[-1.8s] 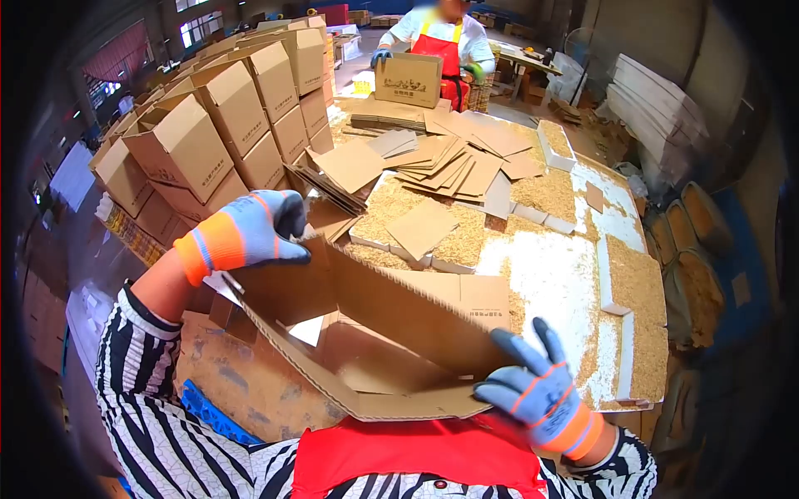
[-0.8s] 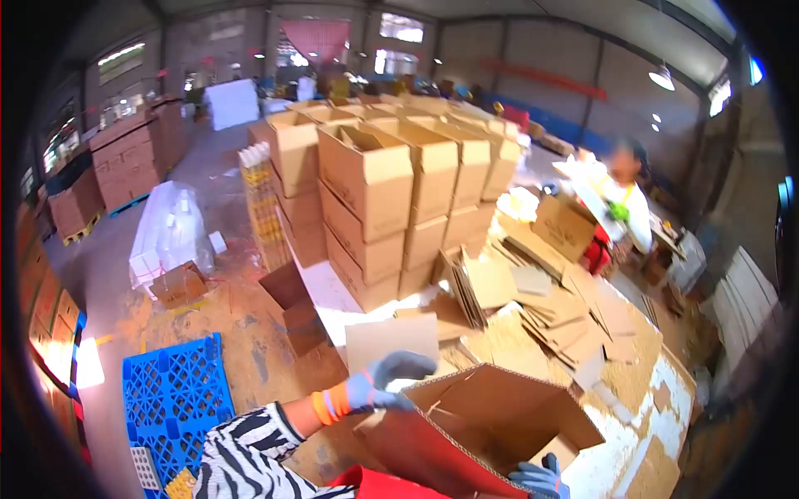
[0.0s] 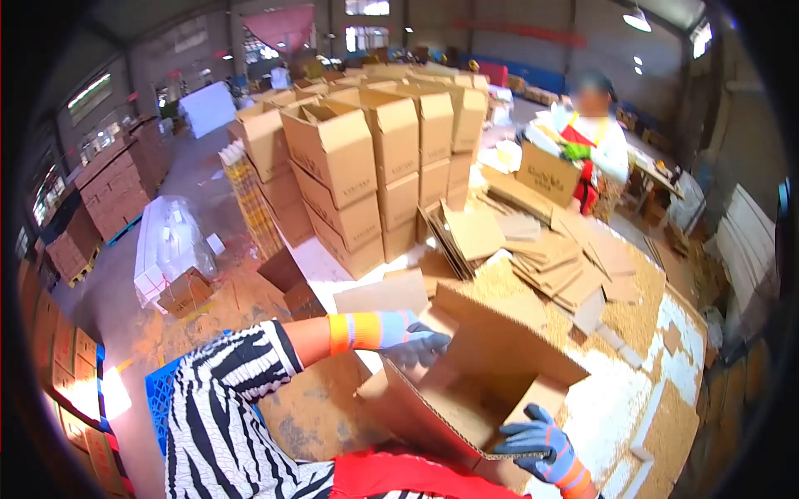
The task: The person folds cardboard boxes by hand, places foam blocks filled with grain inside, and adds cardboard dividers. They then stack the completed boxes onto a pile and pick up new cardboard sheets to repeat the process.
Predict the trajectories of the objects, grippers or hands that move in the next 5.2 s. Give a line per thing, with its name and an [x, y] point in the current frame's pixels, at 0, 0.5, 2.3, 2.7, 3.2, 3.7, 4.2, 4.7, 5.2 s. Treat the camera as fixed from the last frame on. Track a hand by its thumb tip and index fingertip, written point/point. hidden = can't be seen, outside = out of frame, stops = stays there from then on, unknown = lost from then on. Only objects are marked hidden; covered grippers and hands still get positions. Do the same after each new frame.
brown printed cardboard box: [468, 393] [479, 375] [403, 370] [396, 363] [452, 391] [452, 430] [466, 409] [424, 375] [418, 369]
white foam block filled with grain: hidden hidden [646, 497] outside [638, 451] [522, 400] [495, 403] [451, 385] [452, 374]
left hand: [441, 336]/[443, 351] [444, 336]/[423, 281] [392, 319]/[404, 297] [372, 299]/[387, 280] [424, 324]/[436, 299] [452, 326]/[461, 321] [447, 333]/[455, 323] [414, 307]/[423, 310] [430, 305]/[436, 309]
right hand: [511, 462]/[500, 453] [546, 406]/[570, 376] outside outside outside/[648, 495] [594, 449]/[614, 415] [549, 440]/[569, 434] unknown

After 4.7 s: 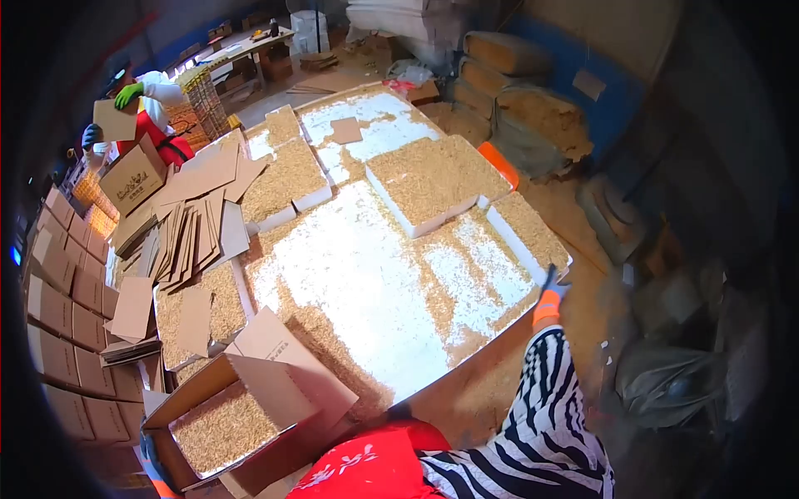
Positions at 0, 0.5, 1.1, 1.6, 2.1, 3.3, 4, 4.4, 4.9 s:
brown printed cardboard box: [237, 424] [225, 433] [237, 416] [276, 427] [264, 424] [271, 413] [271, 413] [271, 413] [258, 417]
white foam block filled with grain: [225, 430] [208, 431] [234, 414] [192, 451] hidden hidden hidden hidden hidden
white foam block filled with grain: [528, 237] [525, 244] [473, 296] [210, 389] [204, 446] [225, 433] stops
grey and brown cardboard divider: [165, 439] [165, 439] [165, 439] [165, 439] [165, 439] [164, 424] [167, 223] [117, 269] [169, 413]
grey and brown cardboard divider: hidden hidden hidden hidden hidden hidden [203, 270] [219, 294] [219, 294]
left hand: [147, 437]/[154, 427] [140, 432]/[149, 422] [148, 425]/[150, 414] [147, 430]/[149, 414] [164, 462]/[146, 453] [166, 487]/[150, 477] [186, 472]/[179, 452] [267, 445]/[266, 423] [173, 452]/[150, 431]
right hand: [546, 263]/[567, 267] [537, 277]/[548, 278] [532, 331]/[533, 309] [278, 415]/[254, 385] [237, 445]/[254, 420] [161, 406]/[145, 401] [173, 227]/[186, 206] [144, 280]/[146, 259] [187, 427]/[155, 425]

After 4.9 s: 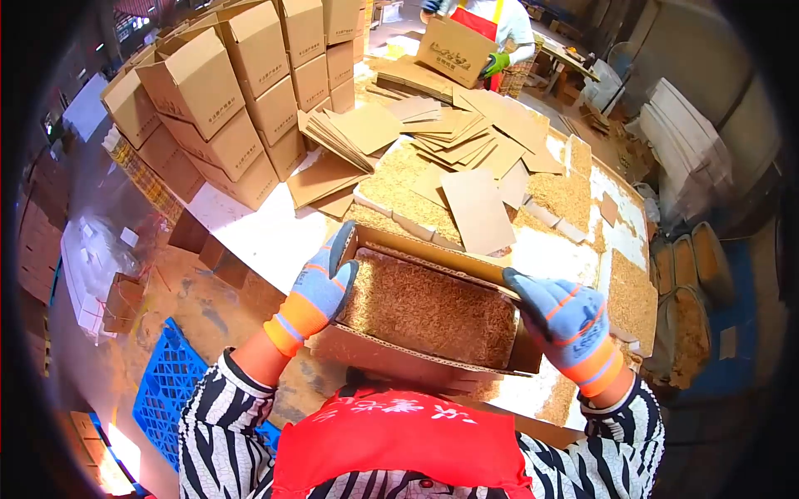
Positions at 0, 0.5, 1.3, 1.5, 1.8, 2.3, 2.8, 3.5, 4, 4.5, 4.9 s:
brown printed cardboard box: [424, 318] [432, 320] [432, 326] [425, 324] [452, 328] [280, 245] [262, 229] [243, 220] stops
brown printed cardboard box: [415, 294] [415, 294] [415, 294] [415, 294] [415, 294] [415, 294] [415, 294] [408, 297] [431, 325] [425, 347] [425, 322]
grey and brown cardboard divider: [431, 253] [412, 262] [435, 324] [434, 319] [455, 321] [253, 238] [248, 220] [231, 191] stops
left hand: [354, 269]/[349, 228] [349, 269]/[349, 235] [378, 294]/[361, 262] [385, 290]/[371, 265] [350, 278]/[360, 271] [203, 251]/[215, 243] [210, 242]/[223, 234] [334, 268]/[318, 257] [412, 248]/[355, 226] [360, 294]/[320, 221] [325, 266]/[307, 243]
right hand: [534, 307]/[517, 277] [496, 299]/[475, 268] [547, 350]/[560, 307] [485, 346]/[520, 307] [510, 345]/[529, 316] [307, 242]/[351, 210] [264, 223]/[304, 215] [497, 313]/[515, 302] [524, 377]/[505, 349] [529, 334]/[507, 301] [562, 282]/[579, 227]

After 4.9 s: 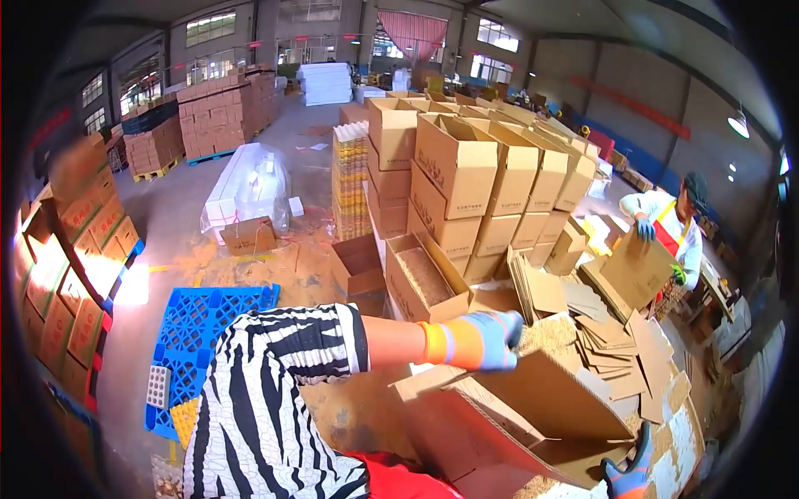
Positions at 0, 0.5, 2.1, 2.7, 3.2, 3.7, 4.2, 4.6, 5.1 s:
brown printed cardboard box: [524, 430] [504, 422] [474, 418] [477, 422] [477, 422] [486, 425] [486, 423] [459, 445] [498, 433]
white foam block filled with grain: [555, 396] [555, 396] [555, 396] [559, 411] [562, 406] [605, 449] [595, 440] [516, 413] [511, 420]
left hand: [511, 358]/[505, 340] [481, 365]/[491, 394] [463, 344]/[468, 324] [472, 345]/[472, 328] [474, 344]/[472, 331] [478, 351]/[486, 335] [498, 353]/[502, 338] [474, 353]/[491, 340] [486, 350]/[493, 338]
right hand: [611, 459]/[645, 424] [568, 460]/[564, 450] [602, 438]/[601, 432] [580, 412]/[585, 416] [557, 408]/[559, 416] [583, 488]/[606, 476] [639, 498]/[634, 486] [588, 435]/[580, 424] [562, 449]/[564, 434]

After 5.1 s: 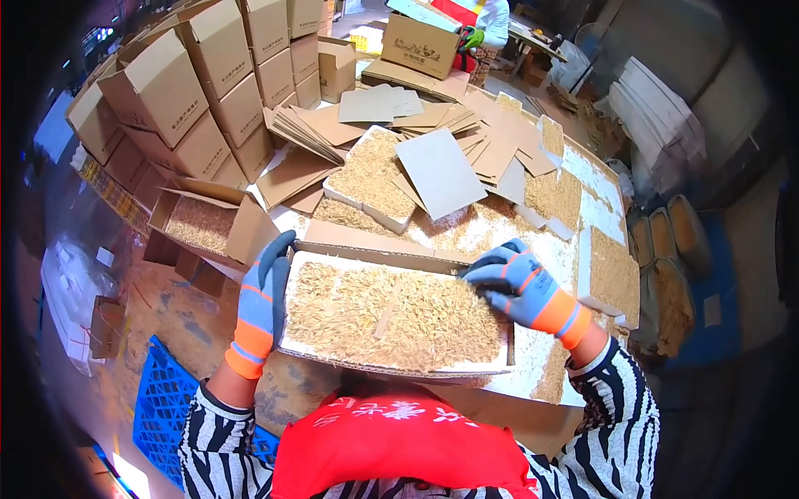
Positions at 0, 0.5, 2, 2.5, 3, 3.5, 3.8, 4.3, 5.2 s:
brown printed cardboard box: [397, 318] [397, 325] [382, 348] [389, 377] [393, 331] [393, 331] [393, 331] [393, 331] [367, 331]
white foam block filled with grain: [393, 314] [395, 329] [375, 335] hidden hidden hidden hidden hidden hidden
white foam block filled with grain: [390, 193] [390, 193] [433, 261] [405, 313] [415, 353] [396, 327] [355, 318] [394, 327] [394, 327]
grey and brown cardboard divider: [441, 172] [441, 172] [441, 172] [441, 172] [441, 172] [441, 172] [426, 207] [489, 133] [339, 276]
left hand: [291, 262]/[291, 236] [316, 299]/[297, 234] [294, 266]/[299, 241] [281, 268]/[293, 246] [432, 372]/[454, 330] [470, 371]/[488, 346] [458, 364]/[472, 341] [322, 348]/[311, 335] [289, 297]/[283, 263]
right hand: [484, 297]/[471, 280] [416, 229]/[413, 222] [565, 260]/[524, 237] [507, 287]/[480, 266] [467, 312]/[453, 292] [483, 216]/[484, 200] [444, 217]/[457, 190] [540, 178]/[535, 167] [455, 303]/[419, 279]

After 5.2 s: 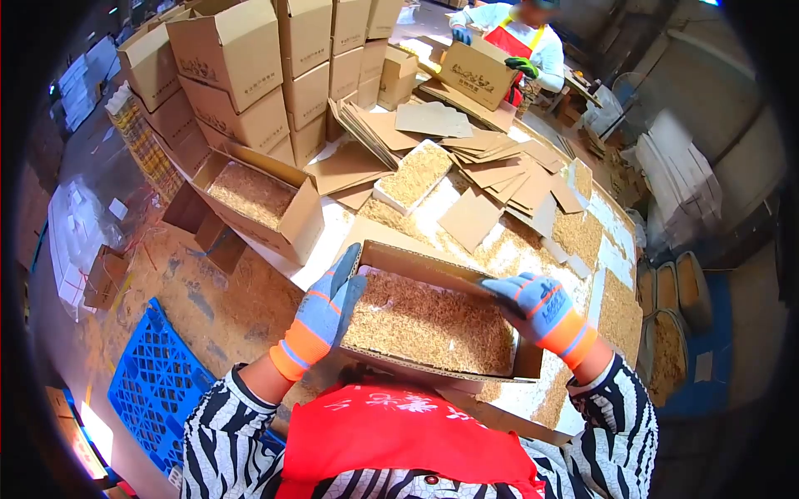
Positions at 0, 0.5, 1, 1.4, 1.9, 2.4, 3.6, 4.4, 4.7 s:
brown printed cardboard box: [431, 324] [435, 335] [439, 321] [432, 293] [263, 148] [251, 153] [232, 157] [264, 159] [264, 159]
flat printed cardboard box blank: [399, 243] [399, 243] [399, 243] [399, 243] [399, 243] [399, 243] [399, 243] [415, 309] [449, 278]
grey and brown cardboard divider: [424, 268] [438, 330] [456, 325] [465, 296] hidden hidden [211, 140] [222, 123] [222, 123]
left hand: [361, 281]/[357, 248] [372, 304]/[359, 267] [374, 298]/[358, 265] [342, 278]/[343, 257] [212, 104]/[232, 102] [205, 167]/[221, 165] [208, 195]/[211, 187] [339, 276]/[317, 261] [361, 232]/[341, 218]
right hand: [512, 309]/[488, 283] [505, 369]/[483, 349] [501, 341]/[516, 307] [521, 320]/[515, 292] [355, 198]/[354, 183] [348, 181]/[356, 169] [290, 150]/[334, 140] [485, 328]/[503, 327] [530, 319]/[530, 306]

